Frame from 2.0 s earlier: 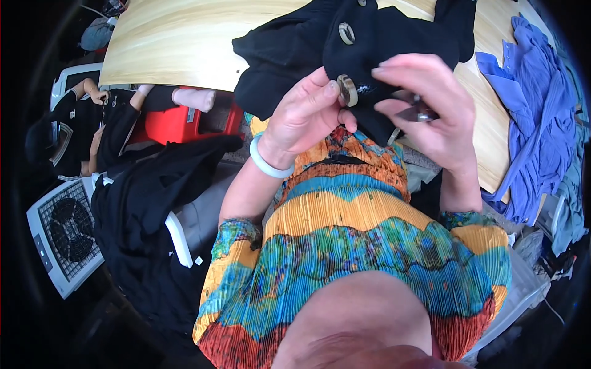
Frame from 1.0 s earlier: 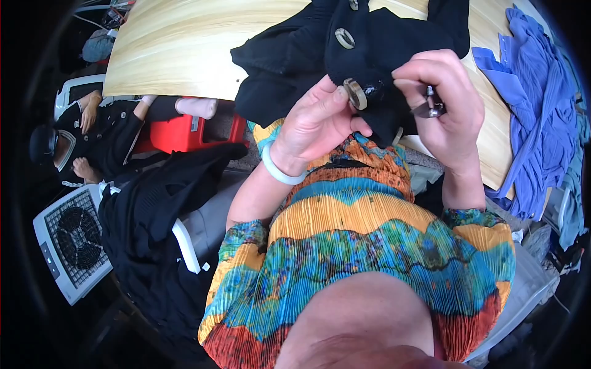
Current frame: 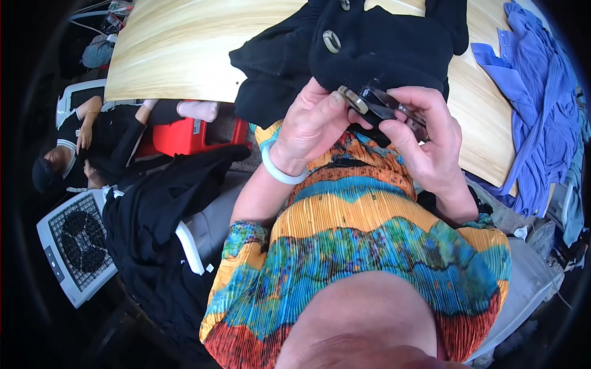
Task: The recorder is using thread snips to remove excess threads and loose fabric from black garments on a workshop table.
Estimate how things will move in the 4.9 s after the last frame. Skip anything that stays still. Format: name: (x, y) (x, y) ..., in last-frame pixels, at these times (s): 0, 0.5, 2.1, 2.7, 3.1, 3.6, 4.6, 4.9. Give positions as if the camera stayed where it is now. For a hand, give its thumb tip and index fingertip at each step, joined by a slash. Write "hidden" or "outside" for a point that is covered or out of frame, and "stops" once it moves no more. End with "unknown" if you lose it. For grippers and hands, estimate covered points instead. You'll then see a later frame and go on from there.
metal thread snips: (395, 109) (392, 111) (388, 107) (384, 103) (386, 102) (411, 87) (432, 23) (400, 19)
left hand: (334, 93)/(351, 65) (333, 94)/(349, 68) (332, 91)/(347, 71) (330, 87)/(343, 67) (330, 87)/(342, 67) (330, 84)/(344, 63) (353, 72)/(359, 60) (348, 73)/(352, 72)
right hand: (382, 125)/(393, 96) (375, 120)/(385, 99) (373, 115)/(383, 96) (371, 112)/(382, 93) (371, 110)/(382, 92) (392, 87)/(404, 70) (411, 52)/(418, 12) (379, 31)/(385, 0)

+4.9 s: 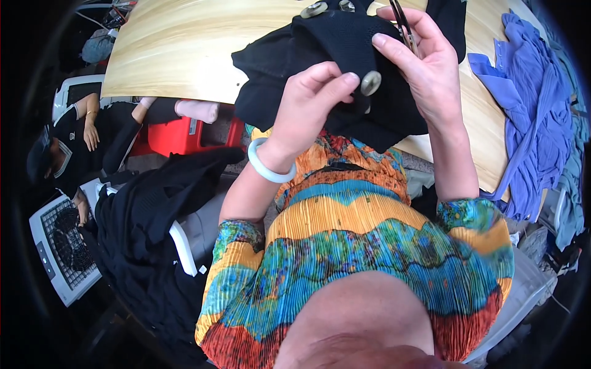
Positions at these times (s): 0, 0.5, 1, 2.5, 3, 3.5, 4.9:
metal thread snips: (406, 30) (428, 86) (423, 83) (402, 120) (394, 117) (413, 102) hidden
black buttoned cardigan: (349, 60) (337, 58) (333, 64) hidden (348, 68) (348, 69) (343, 57)
left hand: (353, 78)/(356, 78) (337, 69)/(352, 70) (340, 83)/(356, 78) unknown
right hand: (385, 40)/(394, 11) (396, 78)/(398, 53) (389, 83)/(388, 63) (383, 130)/(399, 106) (378, 121)/(391, 106) (393, 104)/(408, 84) unknown

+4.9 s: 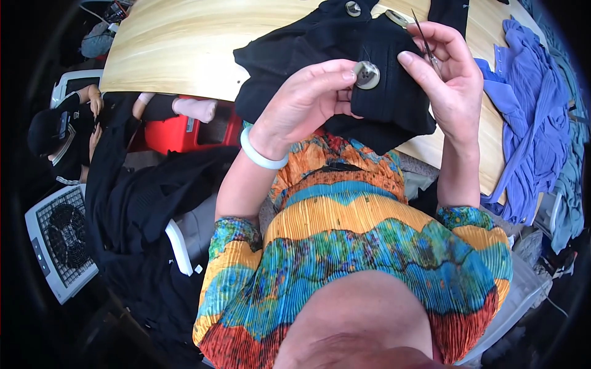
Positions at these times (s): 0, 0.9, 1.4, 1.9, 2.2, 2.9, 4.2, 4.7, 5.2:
metal thread snips: hidden (425, 101) (424, 110) (430, 103) (411, 118) (426, 107) (342, 13) hidden hidden
black buttoned cardigan: (346, 55) (350, 62) (351, 68) (351, 69) (353, 68) (355, 67) (356, 82) (382, 55) (330, 29)
left hand: (346, 68)/(366, 67) (352, 81)/(376, 75) (347, 93)/(374, 81) (352, 98)/(372, 83) (354, 104)/(368, 87) (342, 95)/(359, 76) (313, 75)/(295, 46) (251, 40)/(251, 37) unknown

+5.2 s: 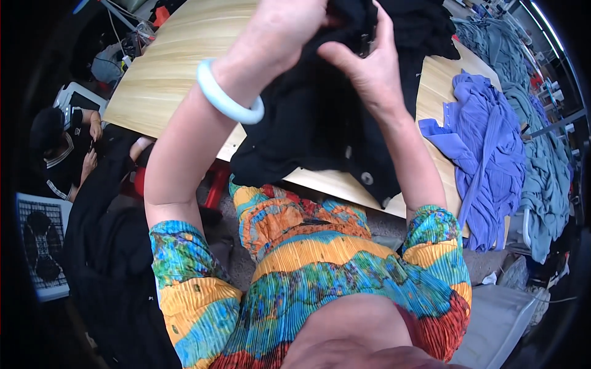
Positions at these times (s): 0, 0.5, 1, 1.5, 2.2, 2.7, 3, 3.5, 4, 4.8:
metal thread snips: (373, 35) hidden hidden hidden (305, 117) (302, 131) (298, 128) (298, 119) (315, 109) (325, 100)
black buttoned cardigan: (314, 115) (326, 85) (366, 103) (272, 76) (232, 81) (216, 57) (223, 62) stops
black buttoned cardigan: hidden hidden hidden hidden hidden hidden hidden hidden (145, 319) (166, 331)
left hand: (326, 10)/outside (370, 160)/(367, 134) (309, 99)/(291, 79) (245, 129)/(233, 116) (257, 91)/(240, 73) (235, 51)/(216, 51) (247, 76)/(236, 67) (271, 146)/(262, 130) (284, 136)/(275, 130) outside
right hand: (325, 35)/(359, 1) outside unknown

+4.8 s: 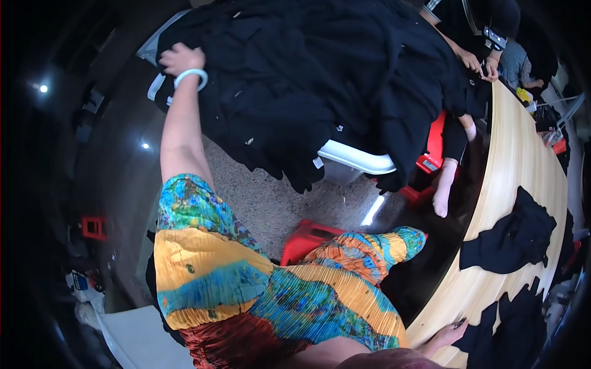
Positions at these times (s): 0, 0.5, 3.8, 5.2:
metal thread snips: (459, 324) (462, 323) outside hidden
black buttoned cardigan: (268, 88) (264, 92) (417, 352) (435, 344)
left hand: (195, 47)/(177, 47) (171, 50)/(160, 57) outside (538, 223)/(540, 229)
right hand: (460, 324)/(467, 319) (461, 325)/(468, 320) outside unknown

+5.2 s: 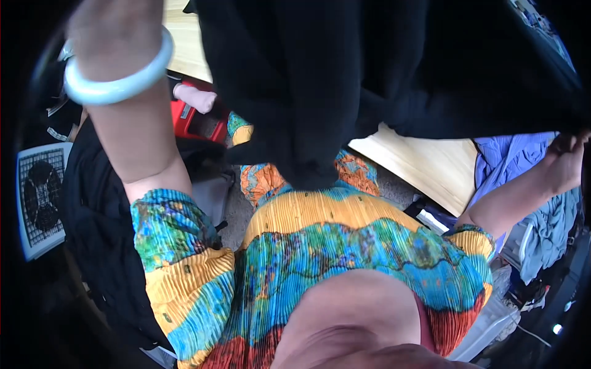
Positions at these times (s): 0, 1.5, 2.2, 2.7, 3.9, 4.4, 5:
metal thread snips: hidden (522, 109) (561, 166) (390, 139) (376, 126) (337, 96) (323, 99)
black buttoned cardigan: (360, 74) (370, 98) (436, 45) (379, 76) (346, 84) (338, 73) (343, 78)
left hand: (145, 26)/(156, 13) (274, 121)/(265, 107) unknown

